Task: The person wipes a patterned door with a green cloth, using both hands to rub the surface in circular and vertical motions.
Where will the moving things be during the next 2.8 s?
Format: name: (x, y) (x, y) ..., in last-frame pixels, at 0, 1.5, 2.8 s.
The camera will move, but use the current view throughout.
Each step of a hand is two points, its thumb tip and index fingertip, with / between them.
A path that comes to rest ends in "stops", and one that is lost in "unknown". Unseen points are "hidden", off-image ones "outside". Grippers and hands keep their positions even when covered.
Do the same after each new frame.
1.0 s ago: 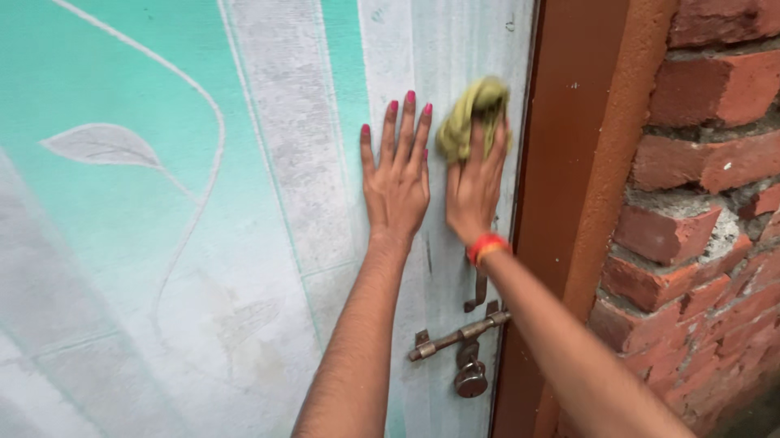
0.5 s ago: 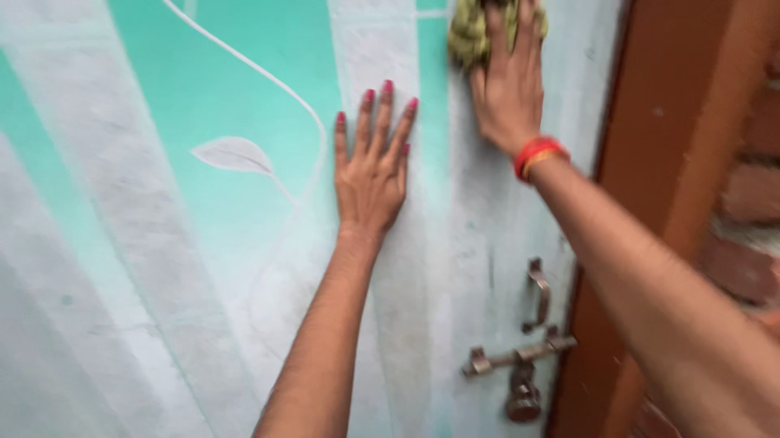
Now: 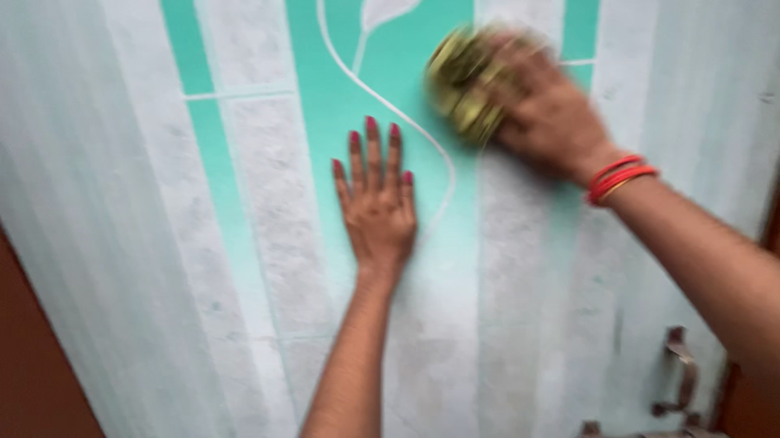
olive green cloth: (478, 85) (304, 52) (395, 9)
left hand: (407, 171)/(394, 126) (417, 200)/(395, 148) (397, 15)/outside
right hand: (485, 127)/(465, 88) (334, 79)/(297, 31) (427, 70)/outside

